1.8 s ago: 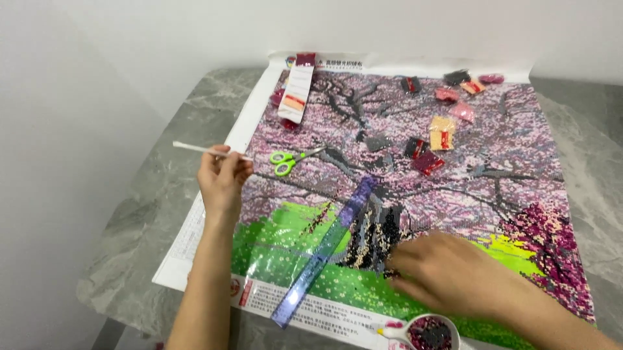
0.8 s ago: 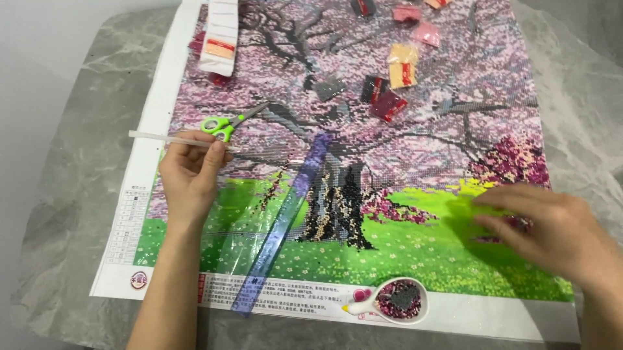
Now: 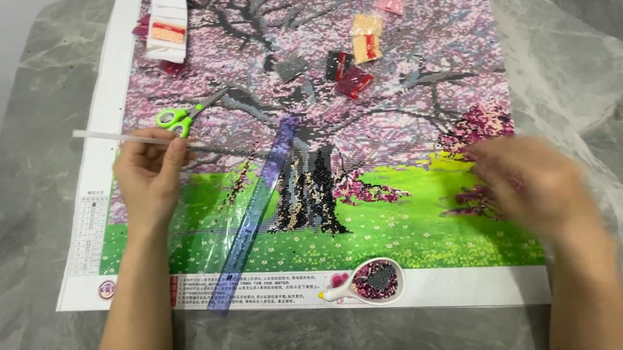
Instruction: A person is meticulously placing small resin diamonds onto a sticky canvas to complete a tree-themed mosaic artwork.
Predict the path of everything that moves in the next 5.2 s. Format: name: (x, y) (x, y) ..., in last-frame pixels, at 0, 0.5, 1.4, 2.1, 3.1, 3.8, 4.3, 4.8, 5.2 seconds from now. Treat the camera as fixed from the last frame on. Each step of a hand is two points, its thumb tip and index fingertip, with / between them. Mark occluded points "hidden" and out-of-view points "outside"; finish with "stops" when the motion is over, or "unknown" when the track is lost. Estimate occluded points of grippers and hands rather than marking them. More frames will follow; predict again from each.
translucent white applicator pen: (134, 139) (139, 138) (310, 272) (318, 265) (316, 260) (314, 250) (312, 226) (316, 215) (333, 211)
left hand: (183, 140)/(174, 137) (184, 140)/(173, 137) (360, 273)/(356, 271) (364, 273)/(359, 269) (360, 267)/(358, 264) (354, 249)/(354, 247) (349, 243)/(345, 236) (341, 220)/(343, 213) (349, 216)/(352, 208)
right hand: (482, 179)/(469, 154) (461, 212)/(456, 195) (415, 272)/(437, 251) (399, 275)/(424, 256) (397, 269)/(421, 255) (387, 243)/(401, 235) (397, 256)/(410, 244) (399, 216)/(390, 217) (388, 215)/(367, 215)

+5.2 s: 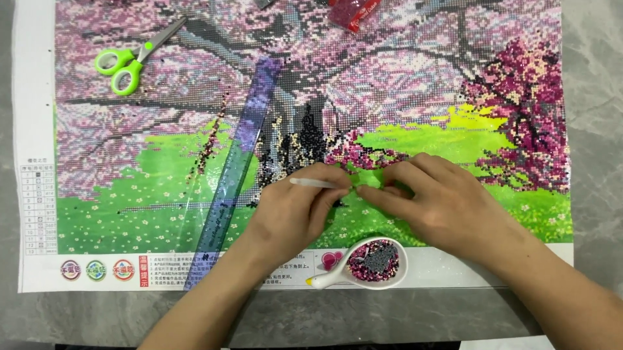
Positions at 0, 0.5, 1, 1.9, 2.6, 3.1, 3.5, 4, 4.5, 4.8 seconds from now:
translucent white applicator pen: (322, 185) (326, 186) (319, 184) (325, 186) (301, 188) (290, 219) (298, 242) (336, 220) (348, 215) (350, 216)
left hand: (342, 191)/(346, 181) (346, 191)/(349, 183) (343, 191)/(347, 183) (345, 191)/(348, 185) (338, 215)/(336, 203) (344, 226)/(343, 216) (349, 234)/(354, 230) (360, 226)/(360, 220) (364, 228)/(366, 220) (365, 226)/(366, 219)
right hand: (390, 188)/(365, 189) (391, 186)/(365, 187) (398, 186)/(383, 173) (382, 200)/(378, 180) (388, 208)/(384, 198) (378, 228)/(374, 216) (377, 236)/(377, 227) (408, 224)/(390, 220) (408, 237)/(387, 235) (405, 236)/(387, 232)

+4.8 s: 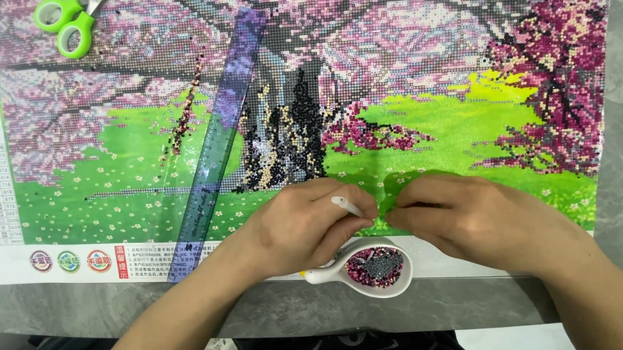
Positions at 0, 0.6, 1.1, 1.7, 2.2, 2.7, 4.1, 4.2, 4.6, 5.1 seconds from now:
translucent white applicator pen: (351, 208) (341, 199) (343, 197) (346, 194) (338, 186) (297, 192) (300, 215) (303, 216) (309, 212) (312, 196)
left hand: (370, 220)/(370, 212) (365, 215)/(363, 205) (361, 214)/(361, 204) (367, 214)/(363, 206) (365, 218)/(363, 208) (359, 221)/(353, 209) (362, 255)/(358, 235) (364, 257)/(360, 238) (364, 258)/(365, 235) (358, 243)/(354, 223)
right hand: (412, 226)/(392, 221) (395, 233)/(378, 222) (404, 224)/(375, 216) (398, 229)/(374, 215) (400, 225)/(373, 214) (381, 250)/(379, 232) (392, 268)/(381, 249) (391, 269)/(380, 250) (386, 269)/(378, 251) (390, 272)/(379, 253)

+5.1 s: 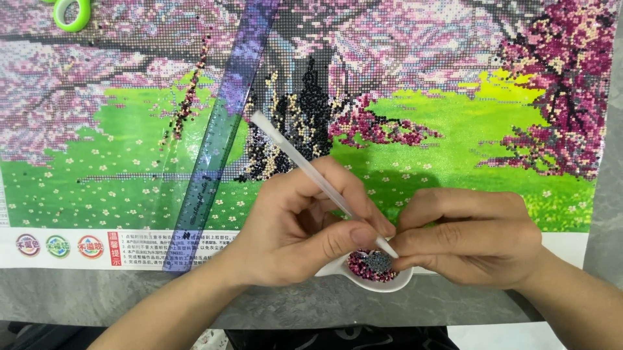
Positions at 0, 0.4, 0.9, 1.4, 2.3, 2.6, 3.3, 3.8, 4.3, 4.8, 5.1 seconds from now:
translucent white applicator pen: (325, 186) (240, 154) (274, 93) (281, 106) (282, 107) (288, 104) (342, 185) (351, 188) (349, 190) (295, 106) (247, 70)
transparent blue ruler: (223, 126) (223, 126) (223, 126) (223, 126) (223, 126) (223, 126) (263, 134) (278, 145) (277, 141) (266, 158) (233, 134)
left hand: (372, 235)/(368, 214) (330, 192)/(320, 168) (332, 106)/(328, 95) (328, 113)/(327, 103) (329, 110)/(328, 103) (330, 113)/(326, 102) (394, 214)/(397, 197) (397, 225)/(398, 210) (395, 222)/(399, 212) (317, 155)/(316, 146) (285, 127)/(281, 120)
right hand: (400, 266)/(388, 246) (400, 226)/(405, 205) (403, 193)/(412, 170) (407, 184)/(404, 180) (400, 186)/(400, 176) (400, 186)/(400, 176) (413, 234)/(406, 166) (418, 247)/(407, 169) (415, 248)/(408, 170) (410, 245)/(399, 175) (404, 244)/(394, 190)

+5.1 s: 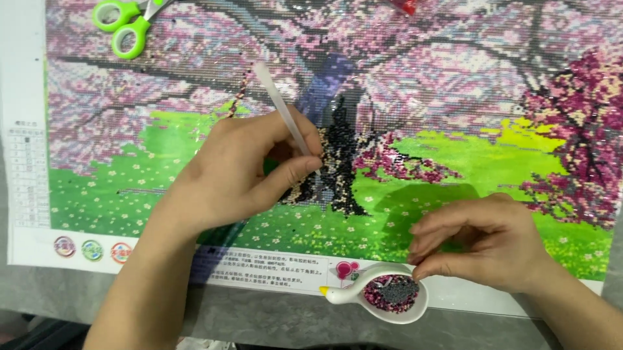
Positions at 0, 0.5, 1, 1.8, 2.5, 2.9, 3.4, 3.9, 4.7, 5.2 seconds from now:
translucent white applicator pen: (287, 117) (241, 253) (245, 250) (329, 240) (330, 245) (341, 281) (331, 289) (315, 284) (306, 142) (311, 148)
left hand: (317, 169)/(314, 162) (274, 246)/(278, 241) (276, 245)/(280, 237) (387, 273)/(379, 256) (390, 273)/(381, 256) (393, 283)/(385, 276) (401, 280)/(394, 279) (389, 277)/(381, 275) (347, 153)/(340, 147) (349, 155)/(343, 149)
right hand: (420, 283)/(413, 230) (402, 271)/(395, 234) (400, 267)/(394, 235) (411, 284)/(417, 257) (418, 278)/(418, 262) (425, 271)/(424, 255) (426, 268)/(425, 253) (421, 263)/(429, 245) (403, 232)/(396, 224) (403, 231)/(396, 224)

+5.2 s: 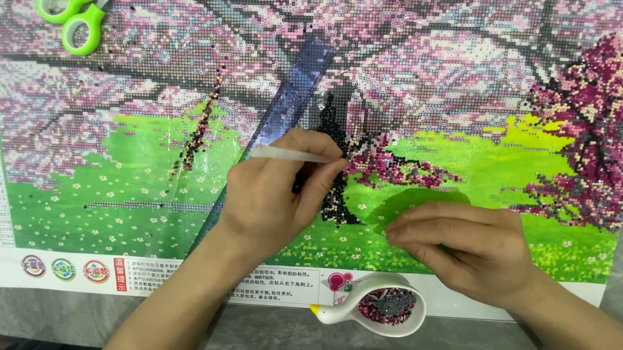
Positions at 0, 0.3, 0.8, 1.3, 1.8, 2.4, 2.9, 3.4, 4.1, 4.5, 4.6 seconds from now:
translucent white applicator pen: (297, 156) (290, 147) (294, 142) (298, 153) (311, 155) (321, 158) (319, 159) (319, 165) (323, 162) stops
left hand: (339, 163)/(333, 156) (339, 152)/(329, 144) (341, 144)/(334, 135) (348, 147)/(345, 138) (347, 146)/(352, 133) (353, 148)/(359, 138) (354, 148)/(360, 138) (354, 150)/(361, 140) (354, 150)/(358, 141) (352, 144)/(358, 134) (353, 145)/(360, 135)

